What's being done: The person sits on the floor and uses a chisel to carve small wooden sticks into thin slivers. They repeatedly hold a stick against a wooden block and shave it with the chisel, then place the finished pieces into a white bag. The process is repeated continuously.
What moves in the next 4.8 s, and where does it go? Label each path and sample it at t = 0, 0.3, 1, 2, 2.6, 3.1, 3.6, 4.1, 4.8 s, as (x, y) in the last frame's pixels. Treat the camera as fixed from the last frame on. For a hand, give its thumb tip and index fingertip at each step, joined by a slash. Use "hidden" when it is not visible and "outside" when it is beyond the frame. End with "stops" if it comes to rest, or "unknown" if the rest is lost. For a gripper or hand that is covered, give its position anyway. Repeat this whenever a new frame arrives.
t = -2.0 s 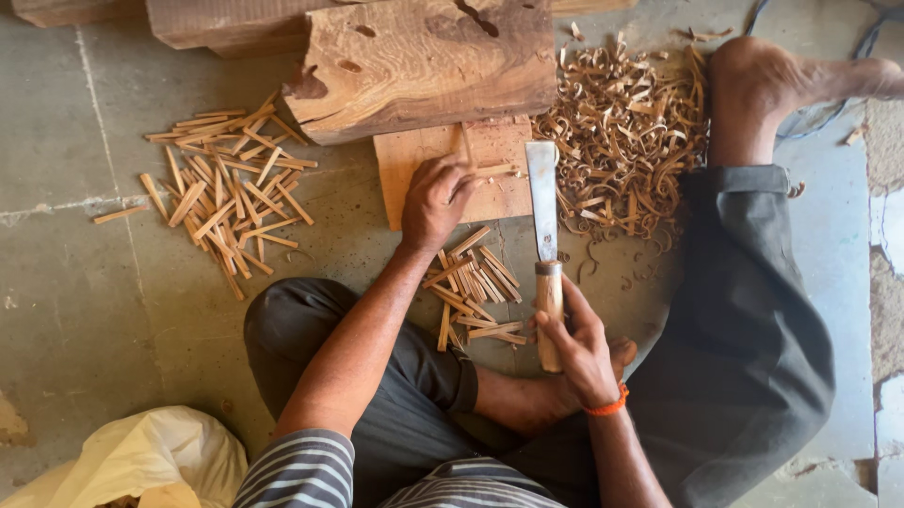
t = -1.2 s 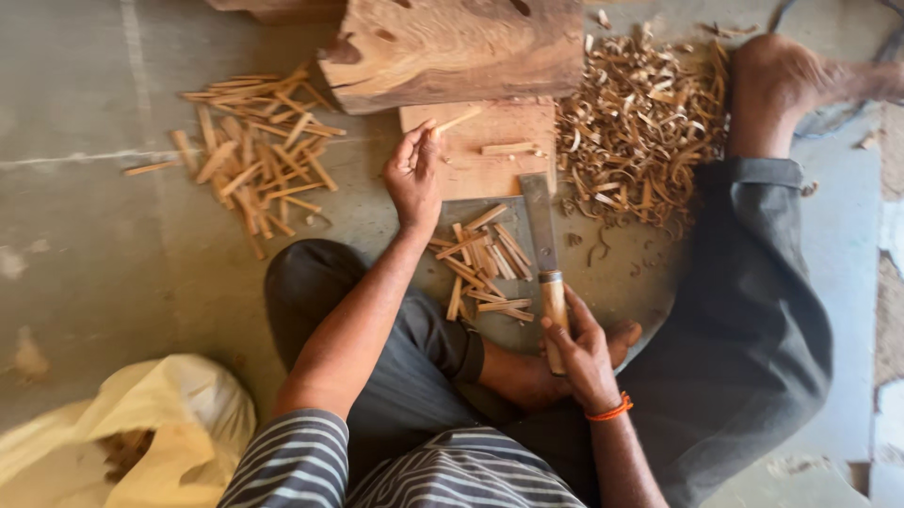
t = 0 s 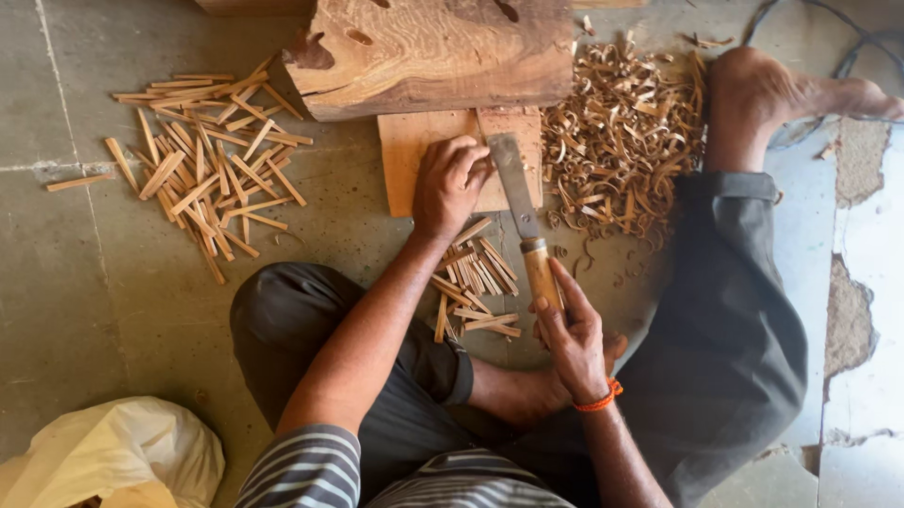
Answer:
wooden-handled chisel: (531, 240) (520, 225) (507, 211) (532, 233) (549, 272) (552, 272) (547, 271) (545, 266) (547, 263)
small bunch of wooden sticks: (477, 271) (477, 271) (477, 271) (477, 271) (478, 275) (479, 278) (476, 267) (481, 254) (212, 218)
left hand: (491, 167)/(483, 151) (489, 164)/(490, 149) (479, 164)/(485, 145) (375, 140)/(379, 143) (476, 262)/(491, 269) (456, 271)/(476, 267) (473, 261)/(466, 266) (481, 264)/(478, 256) (243, 210)/(222, 187)
right hand: (540, 306)/(555, 265) (526, 282)/(541, 242) (514, 270)/(529, 233) (540, 303)/(557, 261) (558, 324)/(573, 285) (559, 323)/(576, 284) (555, 321)/(571, 282) (552, 318)/(568, 280) (555, 313)/(569, 276)

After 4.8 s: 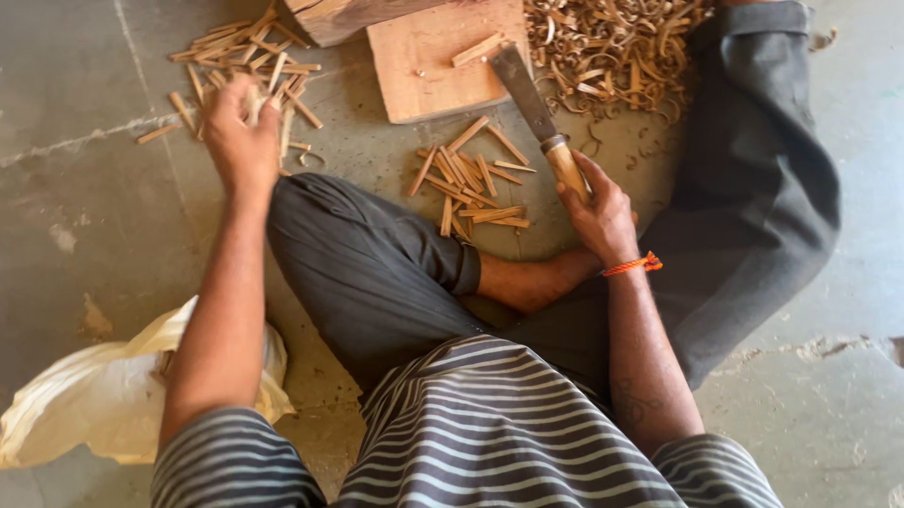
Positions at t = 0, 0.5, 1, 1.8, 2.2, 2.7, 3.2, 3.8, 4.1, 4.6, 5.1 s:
wooden-handled chisel: (548, 137) (546, 134) (541, 135) (546, 137) (544, 133) (546, 137) (550, 124) (525, 136) (512, 122) (502, 102) (549, 102)
thin wooden stick: hidden hidden hidden (502, 138) (456, 111) (435, 89) (454, 13) (467, 18) (475, 22) (476, 29) (476, 35)
left hand: (278, 102)/(261, 81) (501, 166)/(500, 164) (347, 123)/(347, 121) (505, 143)/(504, 140) (448, 102)/(452, 97) (428, 85)/(429, 69) (469, 46)/(466, 39) (480, 59)/(472, 26) (481, 67)/(488, 52) (485, 74)/(489, 55) (491, 71)/(484, 41)
right hand: (562, 186)/(575, 150) (559, 183)/(574, 148) (555, 183)/(570, 149) (559, 185)/(575, 151) (554, 179)/(571, 146) (557, 184)/(574, 152) (561, 181)/(576, 147) (533, 188)/(551, 155) (517, 174)/(535, 143) (505, 155)/(523, 123) (544, 155)/(559, 128)

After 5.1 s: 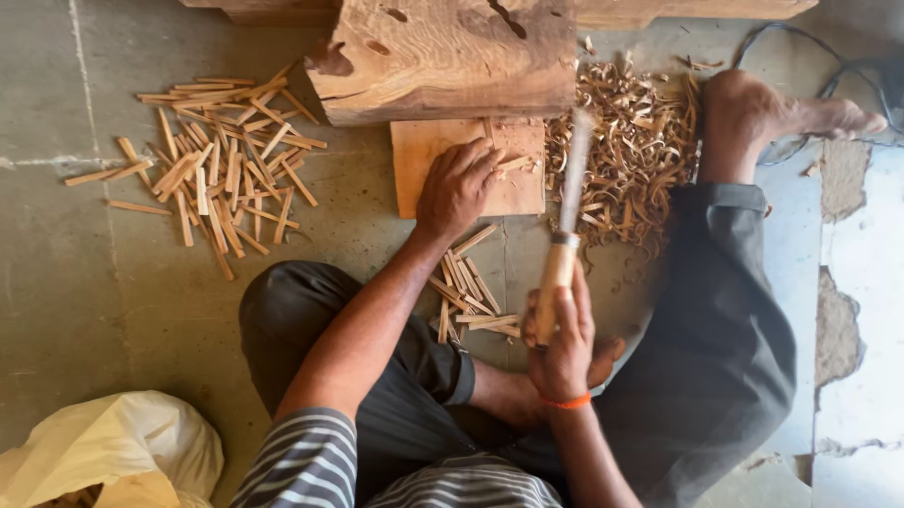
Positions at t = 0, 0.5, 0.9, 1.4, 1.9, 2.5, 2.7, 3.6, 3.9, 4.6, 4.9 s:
wooden-handled chisel: (565, 233) (536, 259) (528, 252) (532, 222) (576, 245) (530, 260) (523, 246) (549, 233) (554, 254) (514, 208) (513, 213)
left hand: (497, 170)/(497, 144) (493, 166)/(491, 146) (488, 164)/(494, 162) (494, 165)/(492, 146) (489, 169)/(503, 152) (485, 157)/(497, 154) (482, 159)/(497, 159) (500, 166)/(499, 153) (497, 170)/(500, 157) (484, 160)/(498, 160) (487, 165)/(500, 160)
right hand: (561, 288)/(567, 254) (546, 320)/(558, 286) (536, 309)/(549, 275) (541, 276)/(548, 245) (576, 305)/(590, 272) (538, 317)/(550, 283) (531, 299)/(542, 266) (554, 291)/(560, 259) (558, 313)/(573, 280) (519, 272)/(530, 238) (525, 261)/(532, 229)

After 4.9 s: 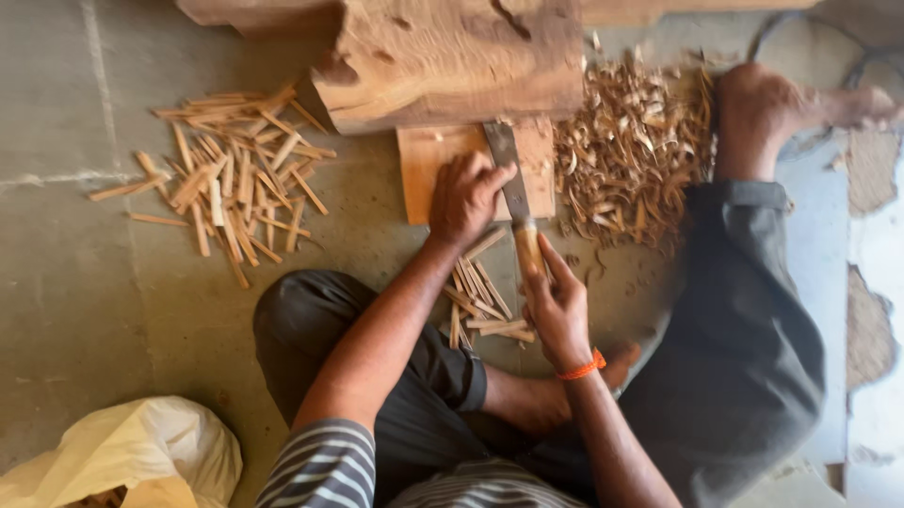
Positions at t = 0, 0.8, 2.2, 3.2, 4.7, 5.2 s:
wooden-handled chisel: (521, 220) (530, 219) (561, 244) (545, 262) (556, 270) (550, 269)
left hand: (496, 171)/(509, 166) (503, 165)/(505, 143) (507, 170)/(504, 137) (499, 164)/(502, 139) (385, 137)/(359, 119) (679, 180)/(677, 136)
right hand: (532, 269)/(540, 237) (549, 264)/(548, 236) (563, 299)/(576, 266) (553, 321)/(565, 288) (556, 319)/(566, 287) (550, 324)/(555, 290)

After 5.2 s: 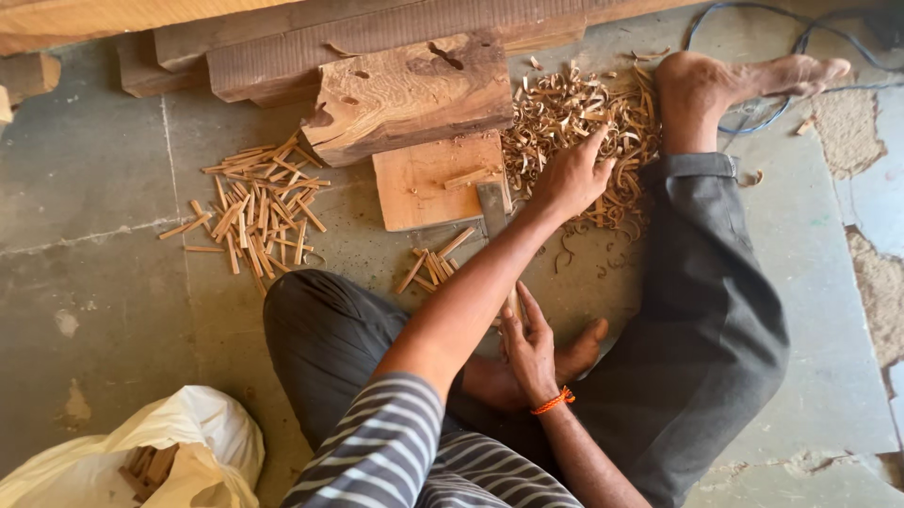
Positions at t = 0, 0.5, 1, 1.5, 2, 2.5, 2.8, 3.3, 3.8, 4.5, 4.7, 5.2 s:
wooden-handled chisel: (501, 261) (499, 254) (496, 253) (498, 248) (498, 250) (513, 247) (510, 244) (514, 244) (509, 246) stops
left hand: (613, 161)/(604, 124) (405, 275)/(399, 249) (425, 266)/(435, 264) (429, 250)/(438, 247) (439, 244)/(442, 244) (436, 228)/(442, 222) (446, 244)/(445, 243) (426, 250)/(431, 250) (424, 253)/(424, 251) (432, 258)/(437, 249) (433, 257)/(448, 256) (435, 263)/(434, 262)
right hand: (504, 312)/(516, 284) (516, 293)/(520, 273) (508, 290)/(514, 271) (510, 288)/(515, 269) (509, 288)/(514, 271) (524, 288)/(533, 267) (523, 283)/(531, 264) stops

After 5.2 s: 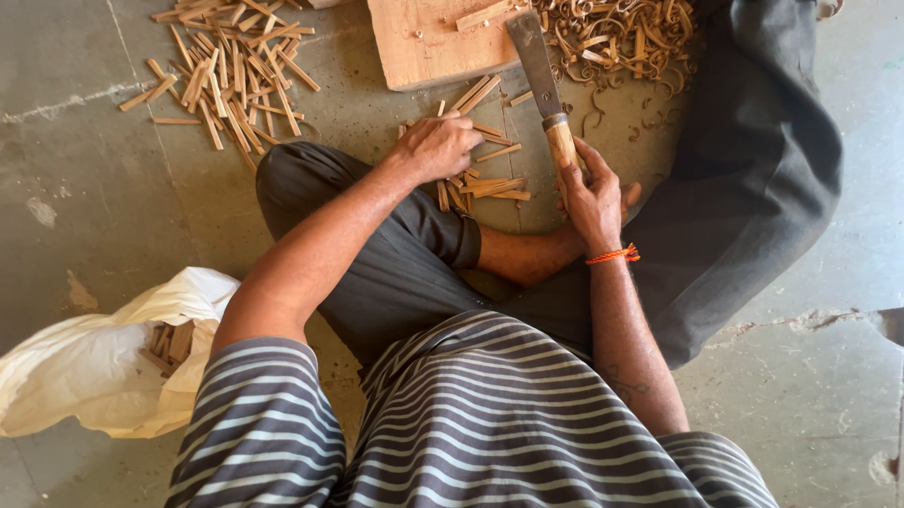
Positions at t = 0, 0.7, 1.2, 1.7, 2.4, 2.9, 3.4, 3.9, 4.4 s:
wooden-handled chisel: (554, 117) (556, 117) (554, 116) (553, 116) (551, 115) (556, 118) (552, 114) (625, 98) (647, 104)
left hand: (465, 149)/(464, 148) (470, 170)/(473, 174) (481, 161)/(477, 164) (487, 139)/(484, 134) (398, 110)/(417, 112) (452, 179)/(440, 165) (407, 176)/(392, 166) (482, 202)/(467, 200) (450, 118)/(448, 114)
right hand: (567, 160)/(573, 140) (570, 162)/(574, 143) (568, 161)/(573, 142) (567, 158)/(572, 141) (564, 162)/(571, 143) (565, 159)/(572, 142) (565, 159)/(569, 141) (628, 153)/(624, 132) (648, 168)/(647, 147)

